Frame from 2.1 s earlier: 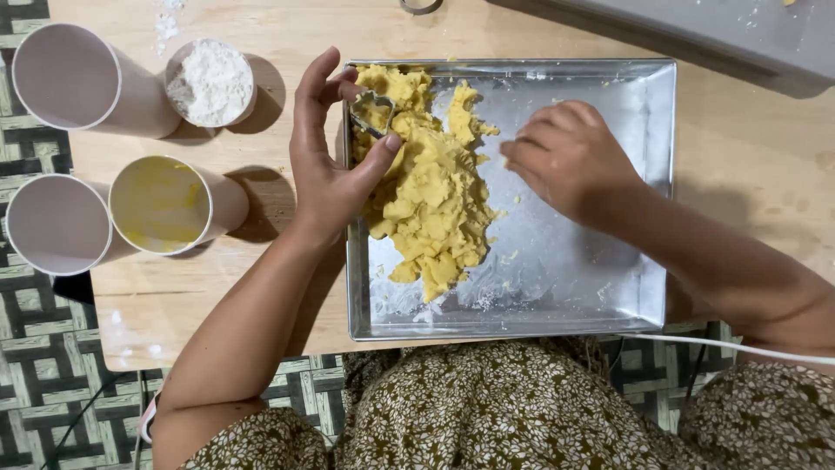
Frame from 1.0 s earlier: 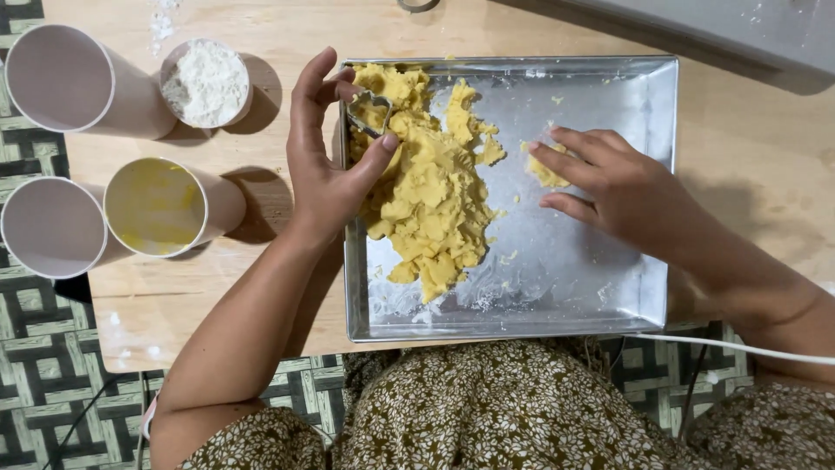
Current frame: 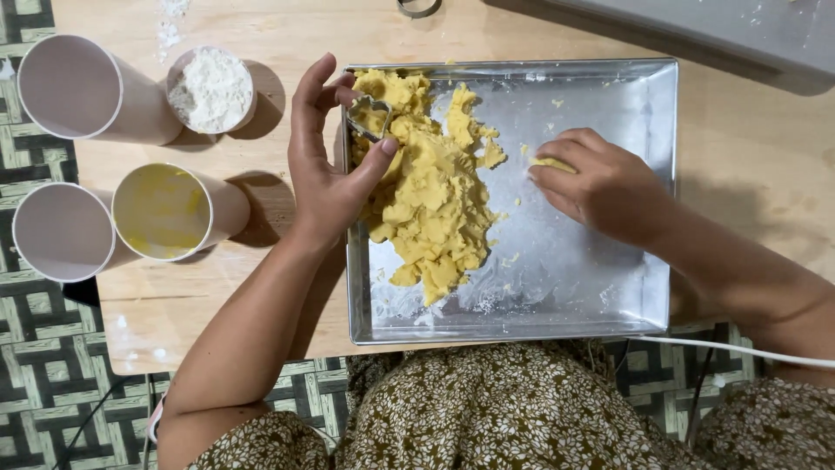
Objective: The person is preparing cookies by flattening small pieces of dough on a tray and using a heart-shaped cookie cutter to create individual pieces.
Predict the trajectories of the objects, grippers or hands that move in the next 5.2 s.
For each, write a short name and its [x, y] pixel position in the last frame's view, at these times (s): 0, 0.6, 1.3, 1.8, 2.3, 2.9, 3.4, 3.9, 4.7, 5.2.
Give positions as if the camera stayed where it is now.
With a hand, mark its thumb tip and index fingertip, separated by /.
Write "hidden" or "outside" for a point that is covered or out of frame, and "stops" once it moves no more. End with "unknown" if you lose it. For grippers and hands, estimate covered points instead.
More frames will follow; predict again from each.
right hand: [542, 186]/[535, 176] [568, 221]/[559, 140] [557, 232]/[559, 148] [560, 228]/[566, 143] [561, 238]/[559, 149] [562, 236]/[566, 144] [551, 237]/[558, 150] [548, 200]/[561, 134] [596, 193]/[584, 138] [600, 192]/[588, 132]

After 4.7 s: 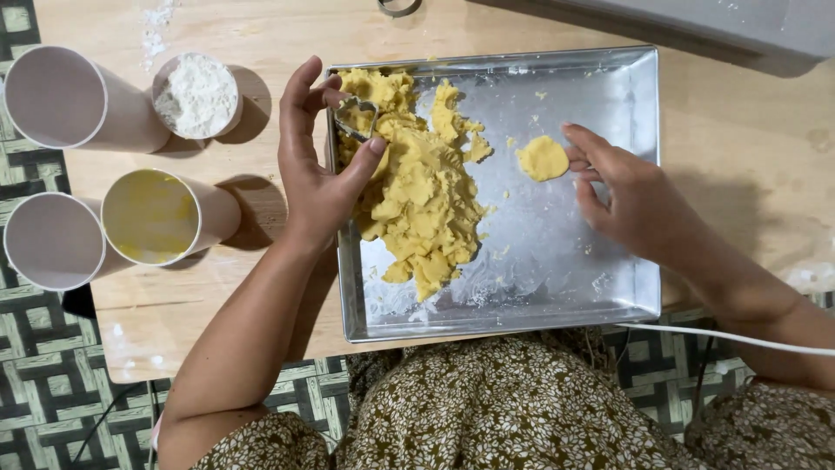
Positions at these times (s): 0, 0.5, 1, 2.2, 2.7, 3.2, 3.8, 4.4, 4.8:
heart-shaped metal cookie cutter: [355, 119] [355, 118] [356, 120] [356, 119] [363, 126] [524, 191] [569, 162] [546, 163] [547, 163]
left hand: [376, 136]/[315, 67] [374, 136]/[312, 65] [375, 137]/[313, 67] [376, 136]/[311, 65] [386, 143]/[321, 67] [541, 209]/[539, 141] [395, 165]/[324, 101] [338, 152]/[261, 103] [336, 154]/[264, 101]
right hand: [582, 184]/[567, 130] [585, 183]/[570, 123] [559, 205]/[560, 134] [565, 246]/[560, 159] [559, 226]/[542, 141] [524, 231]/[555, 128] [573, 183]/[560, 129] [560, 189]/[528, 134] [560, 190]/[534, 131]

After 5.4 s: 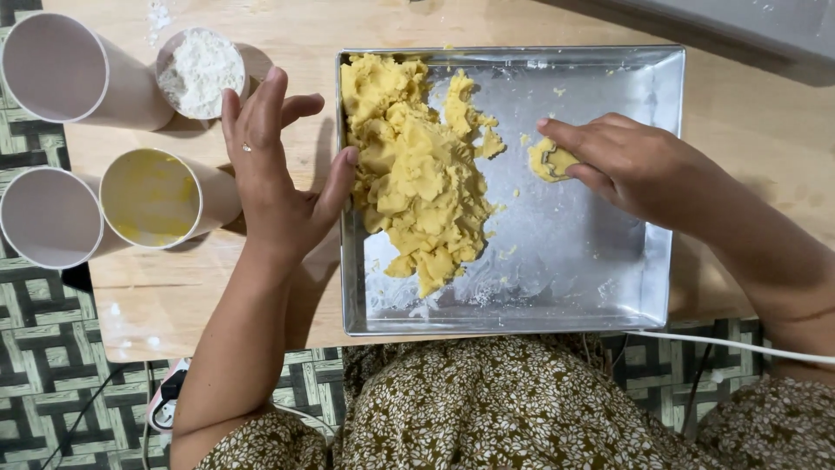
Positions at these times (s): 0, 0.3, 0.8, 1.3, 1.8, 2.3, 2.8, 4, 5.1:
right hand: [575, 179]/[545, 134] [572, 174]/[540, 139] [580, 155]/[532, 134] [583, 164]/[550, 132] [558, 194]/[557, 116] [570, 179]/[554, 122] [605, 170]/[577, 132] [588, 141]/[549, 128] [590, 125]/[556, 105]

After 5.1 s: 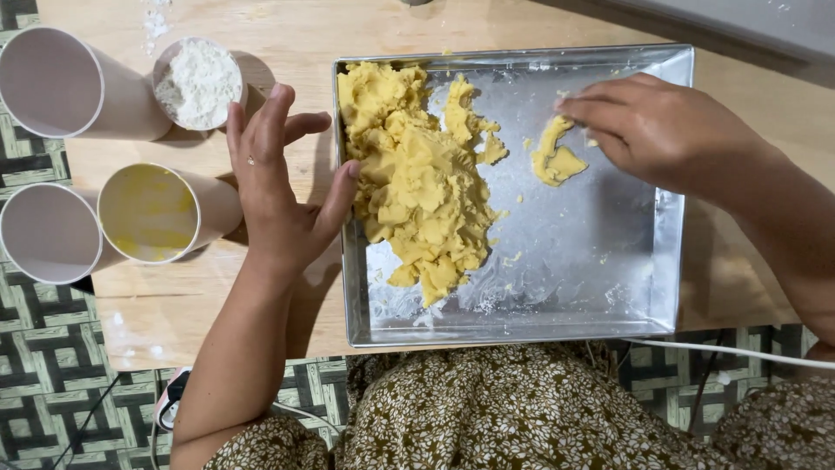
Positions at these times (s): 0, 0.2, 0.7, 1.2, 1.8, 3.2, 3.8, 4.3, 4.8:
yellow dough trimmings: [548, 141] [547, 142] [540, 149] [537, 143] [538, 143] [535, 162] [535, 203] [537, 213] [554, 197]
right hand: [594, 129]/[559, 108] [603, 136]/[577, 99] [563, 148]/[529, 121] [571, 187]/[562, 148] [584, 211]/[549, 181] [541, 200]/[511, 133] [549, 222]/[510, 187] [576, 242]/[534, 208] [599, 220]/[578, 188]

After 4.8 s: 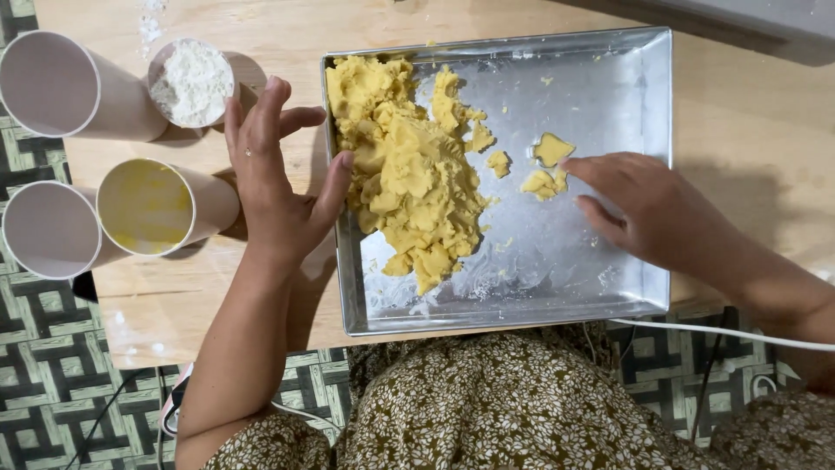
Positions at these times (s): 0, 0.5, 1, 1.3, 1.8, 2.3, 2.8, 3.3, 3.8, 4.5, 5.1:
yellow dough trimmings: [543, 184] [521, 195] [488, 158] [483, 111] [476, 91] [456, 100] [451, 108] [451, 108] [451, 108] [451, 108] hidden
left hand: [343, 147]/[280, 93] [344, 150]/[276, 94] [342, 150]/[273, 95] [339, 148]/[271, 92] [335, 148]/[263, 89] [333, 146]/[264, 91] [333, 146]/[267, 89] [333, 145]/[262, 88] [336, 138]/[273, 84] [320, 133]/[283, 70] [326, 138]/[282, 72]
right hand: [588, 205]/[566, 174] [543, 214]/[513, 198] [504, 177]/[484, 168] [504, 130]/[483, 111] [484, 103]/[465, 79] [464, 94]/[446, 86] [497, 91]/[486, 60] [480, 104]/[452, 100] [556, 178]/[547, 130] [603, 131]/[592, 75] [490, 116]/[441, 70]

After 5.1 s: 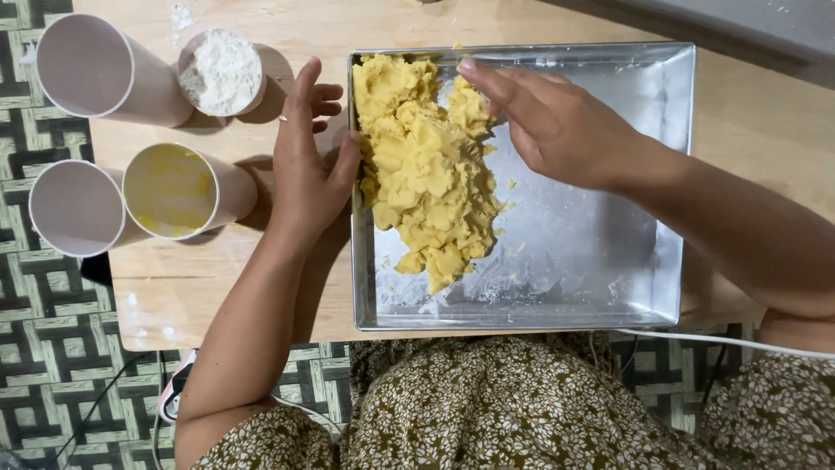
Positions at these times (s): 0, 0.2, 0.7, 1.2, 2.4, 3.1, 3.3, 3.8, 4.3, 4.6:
heart-shaped metal cookie cutter: [567, 160] [567, 160] [567, 160] [563, 162] [600, 208] [559, 183] [561, 180] [567, 188] [565, 198] [564, 200]
small piece of yellow dough: [569, 160] [569, 160] [569, 160] [563, 164] [598, 210] [562, 180] [565, 179] [564, 193] [562, 203] [561, 207]
left hand: [350, 132]/[313, 65] [349, 132]/[311, 65] [349, 134]/[312, 65] [347, 134]/[310, 67] [369, 124]/[303, 59] [573, 205]/[575, 149] [569, 208]/[570, 147] [568, 205]/[580, 163] [565, 212]/[586, 161] [567, 213]/[588, 167]
right hand: [512, 120]/[469, 72] [511, 116]/[458, 82] [590, 151]/[570, 127] [562, 177]/[557, 148] [633, 216]/[588, 178] [562, 189]/[568, 154] [568, 198]/[574, 154] [569, 185]/[566, 157] [565, 189]/[564, 158] [563, 193]/[562, 160]

